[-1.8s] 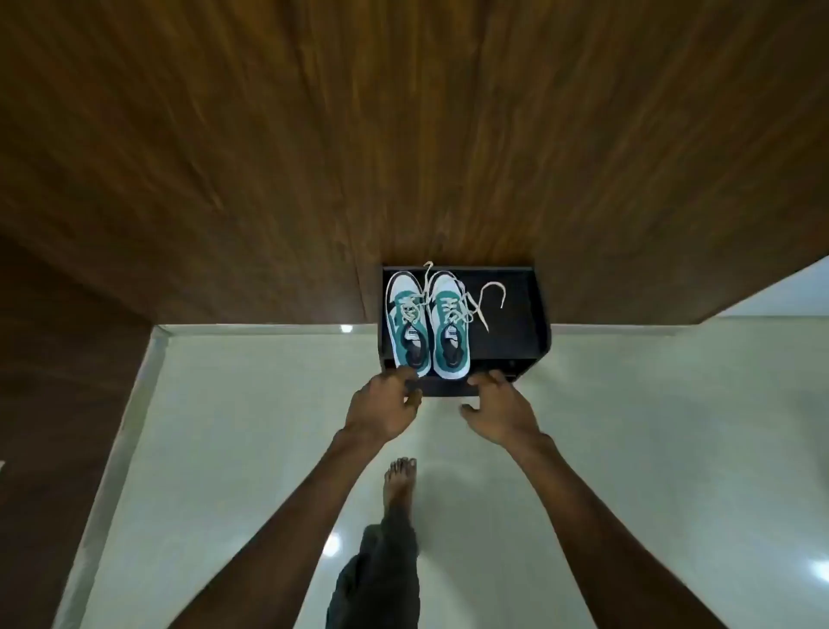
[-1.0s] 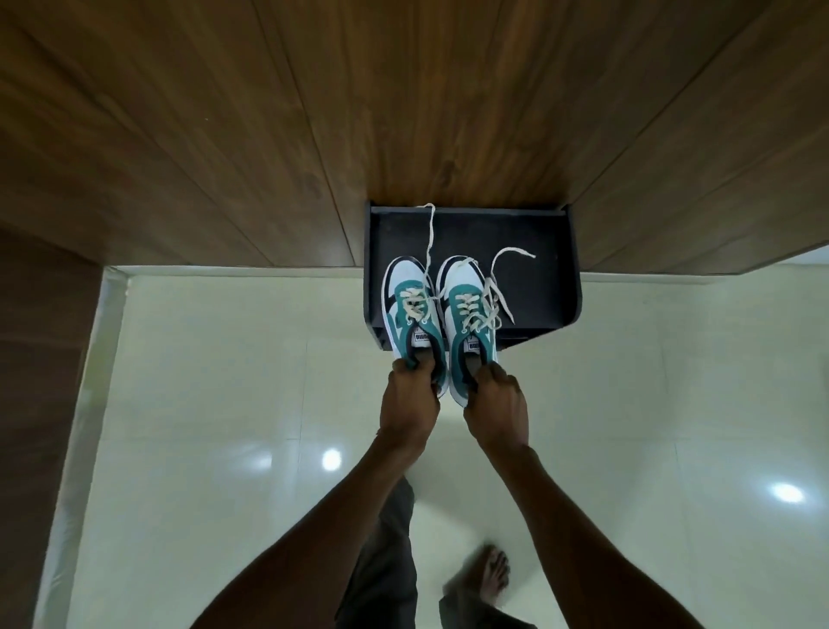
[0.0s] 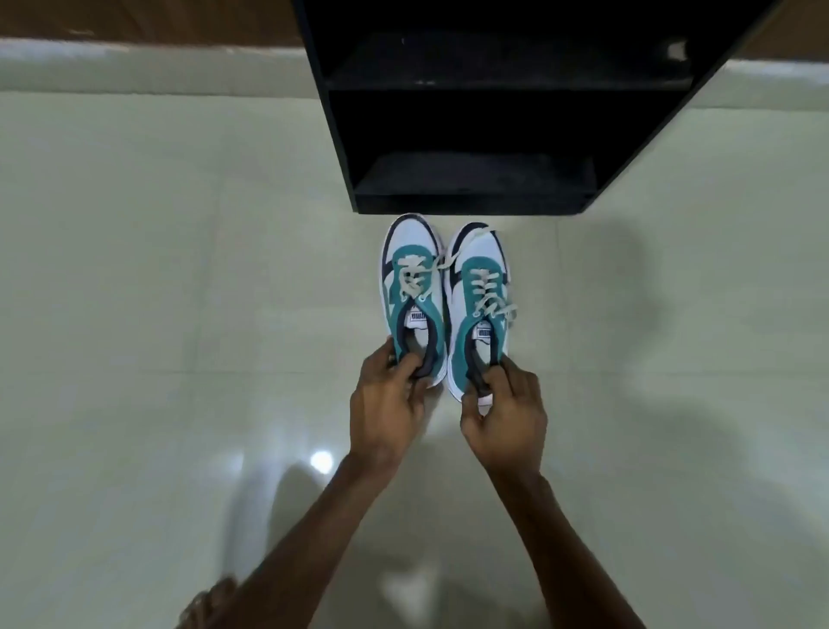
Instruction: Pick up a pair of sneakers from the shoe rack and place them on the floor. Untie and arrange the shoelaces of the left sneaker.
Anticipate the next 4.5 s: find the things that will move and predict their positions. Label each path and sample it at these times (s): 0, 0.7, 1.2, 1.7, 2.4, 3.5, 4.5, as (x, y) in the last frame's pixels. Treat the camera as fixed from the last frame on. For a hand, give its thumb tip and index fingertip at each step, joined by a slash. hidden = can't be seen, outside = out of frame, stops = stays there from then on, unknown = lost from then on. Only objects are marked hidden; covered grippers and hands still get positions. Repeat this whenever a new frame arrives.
teal and white sneaker: (413, 296) (416, 351) (416, 351) (418, 382) (415, 408) (417, 395) (417, 370)
teal and white sneaker: (478, 309) (463, 496) stops
left hand: (423, 389)/(422, 360) (431, 327)/(401, 363) (410, 290)/(412, 295) (397, 265)/(410, 236) (442, 249)/(453, 222) (419, 284)/(427, 297) (394, 284)/(396, 281)
right hand: (473, 394)/(481, 384) (475, 321)/(491, 353) (421, 285)/(424, 302) (462, 256)/(447, 259) (423, 278)/(397, 266) (419, 301)/(435, 295) (476, 283)/(473, 273)

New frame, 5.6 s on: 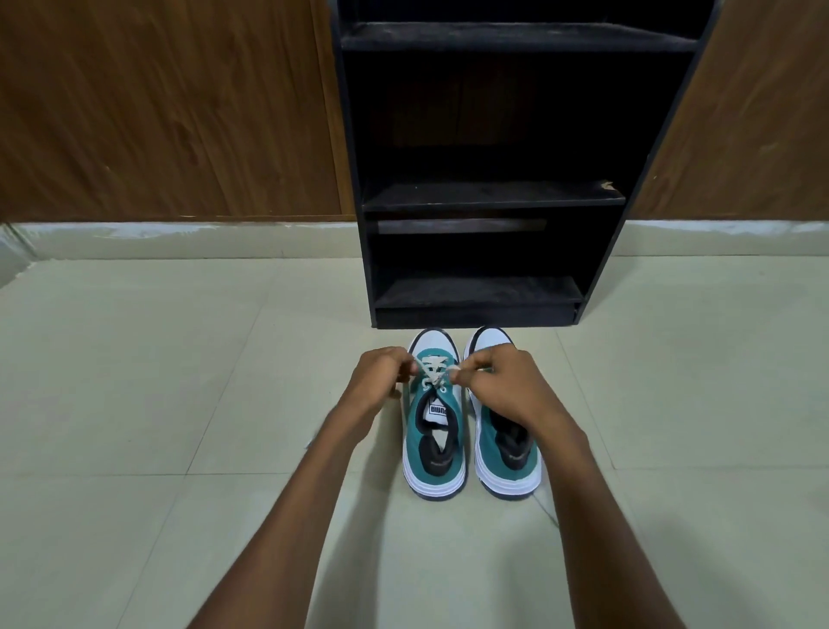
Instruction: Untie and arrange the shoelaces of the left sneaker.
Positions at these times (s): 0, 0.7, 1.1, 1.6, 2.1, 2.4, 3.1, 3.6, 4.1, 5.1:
left hand: (403, 362)/(417, 375) (392, 348)/(401, 388) (376, 332)/(394, 344) (361, 349)/(379, 361) (368, 346)/(383, 363) (385, 342)/(391, 366) (427, 354)/(413, 345) (433, 362)/(415, 362) (420, 360)/(403, 362) (418, 355)/(422, 359)
right hand: (455, 373)/(453, 381) (486, 349)/(472, 357) (477, 336)/(465, 345) (494, 359)/(494, 362) (504, 357)/(500, 364) (483, 335)/(470, 347) (436, 353)/(439, 346) (437, 343)/(433, 359) (444, 344)/(452, 344) (442, 348)/(432, 350)

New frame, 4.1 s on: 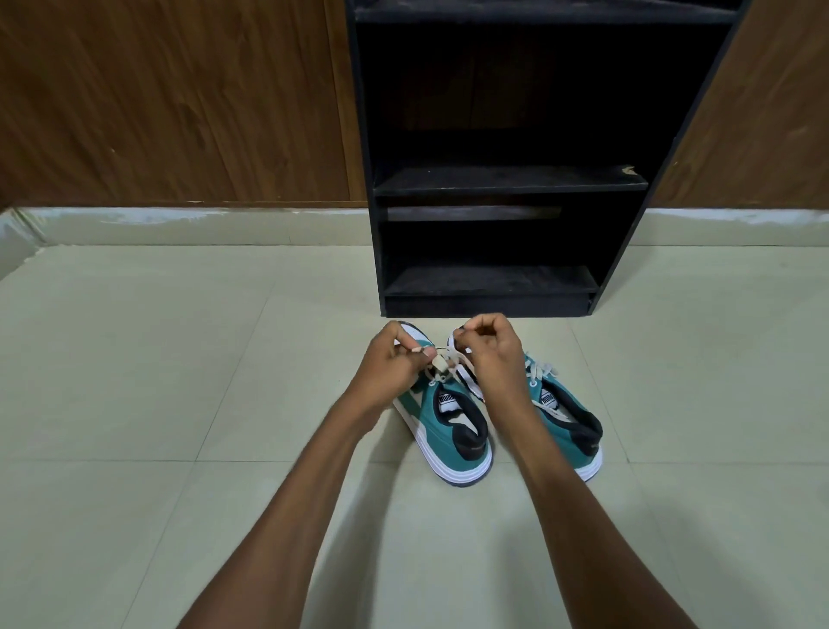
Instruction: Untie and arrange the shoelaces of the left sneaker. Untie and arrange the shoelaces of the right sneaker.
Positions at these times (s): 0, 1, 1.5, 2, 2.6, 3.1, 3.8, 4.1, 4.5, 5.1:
teal and white sneaker: (443, 406) (438, 408) (427, 408) (432, 408) (418, 411) (411, 416) (405, 419) (415, 423) (423, 421) (450, 399)
teal and white sneaker: (547, 403) (547, 403) (547, 403) (547, 403) (547, 403) (547, 403) (547, 403) (547, 403) (520, 400) (531, 417)
left hand: (432, 349)/(415, 351) (431, 344)/(434, 348) (372, 340)/(398, 351) (392, 354)/(410, 380) (384, 369)/(403, 395) (382, 371)/(398, 398) (372, 364)/(389, 371) (413, 396)/(412, 388) (421, 367)/(414, 361) (531, 385)/(523, 374)
right hand: (457, 334)/(465, 333) (456, 337)/(444, 339) (487, 345)/(474, 349) (455, 328)/(448, 329) (443, 330)/(434, 337) (430, 323)/(427, 346) (430, 326)/(425, 341) (460, 383)/(448, 390) (516, 358)/(507, 369) (557, 382)/(551, 410)

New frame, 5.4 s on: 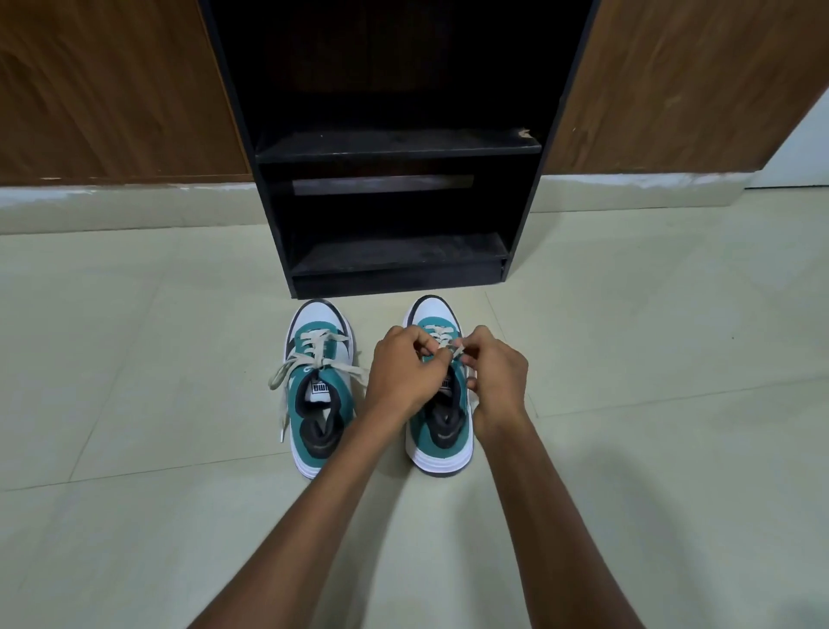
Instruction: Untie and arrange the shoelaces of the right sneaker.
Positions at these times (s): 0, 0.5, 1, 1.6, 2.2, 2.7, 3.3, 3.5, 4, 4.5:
left hand: (443, 350)/(440, 356) (407, 274)/(430, 262) (438, 284)/(448, 301) (447, 340)/(448, 310) (433, 312)/(428, 324) (435, 306)/(445, 318) (405, 350)/(401, 351) (393, 364)/(394, 348) (414, 368)/(417, 354) (409, 366)/(397, 392)
right hand: (468, 344)/(458, 351) (460, 299)/(443, 292) (441, 286)/(437, 305) (461, 281)/(456, 282) (436, 322)/(438, 318) (502, 278)/(504, 288) (499, 343)/(503, 355) (499, 372)/(501, 363) (461, 381)/(459, 381) (494, 385)/(489, 391)

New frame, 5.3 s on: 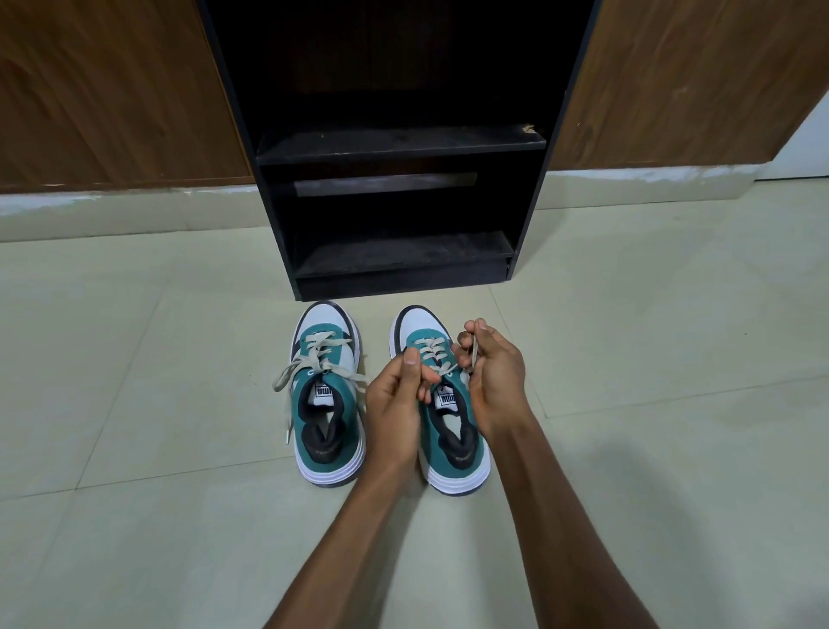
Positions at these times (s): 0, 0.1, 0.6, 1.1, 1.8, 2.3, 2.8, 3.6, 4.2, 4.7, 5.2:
left hand: (410, 351)/(438, 379) (412, 350)/(442, 377) (401, 363)/(420, 397) (404, 350)/(411, 379) (411, 330)/(431, 331) (439, 328)/(420, 324) (442, 333)/(413, 319) (431, 369)/(455, 348) (436, 328)/(422, 337) (407, 325)/(400, 335) (387, 317)/(400, 323)
right hand: (475, 323)/(463, 331) (475, 320)/(461, 327) (474, 327)/(461, 334) (484, 316)/(468, 324) (471, 313)/(442, 311) (457, 322)/(459, 321) (449, 350)/(430, 334) (457, 335)/(453, 337) (425, 368)/(440, 331) (517, 338)/(496, 342) (502, 323)/(492, 331)

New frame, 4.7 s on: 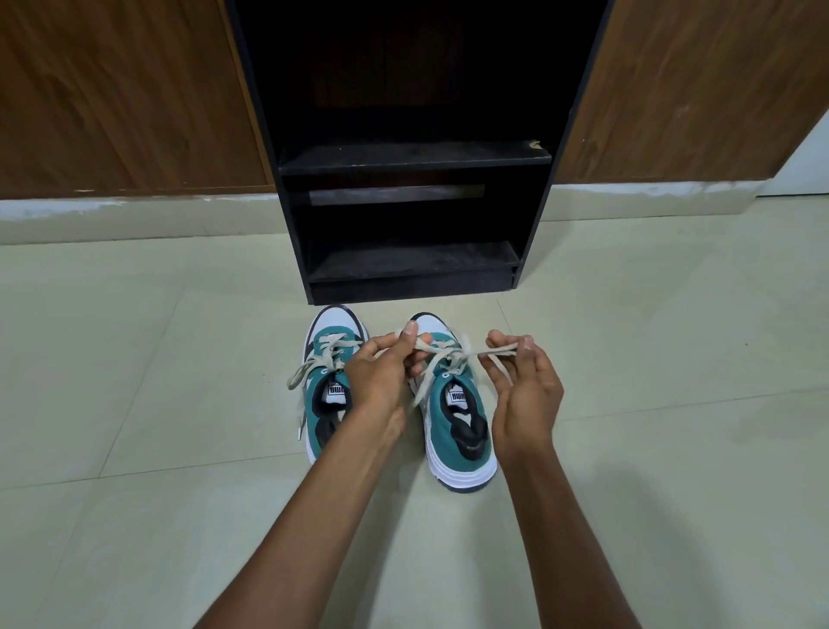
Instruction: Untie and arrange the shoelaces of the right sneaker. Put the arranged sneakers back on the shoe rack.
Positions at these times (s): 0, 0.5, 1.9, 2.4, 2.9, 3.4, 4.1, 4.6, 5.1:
teal and white sneaker: (334, 389) (334, 389) (334, 389) (334, 389) (336, 390) (332, 389) (334, 362) outside outside
teal and white sneaker: (452, 402) (452, 402) (455, 400) (456, 406) (445, 404) (398, 385) (402, 361) outside outside
left hand: (418, 328)/(410, 337) (398, 319)/(411, 326) (419, 360)/(432, 372) (422, 346)/(424, 363) (364, 436)/(334, 406) (361, 456)/(334, 412) (354, 449)/(353, 416) (352, 237)/(330, 133) outside
right hand: (522, 343)/(502, 346) (508, 328)/(498, 335) (491, 323)/(480, 331) (491, 340)/(486, 330) (469, 480)/(469, 426) (392, 455)/(403, 396) (397, 469)/(394, 435) (443, 281)/(430, 159) outside

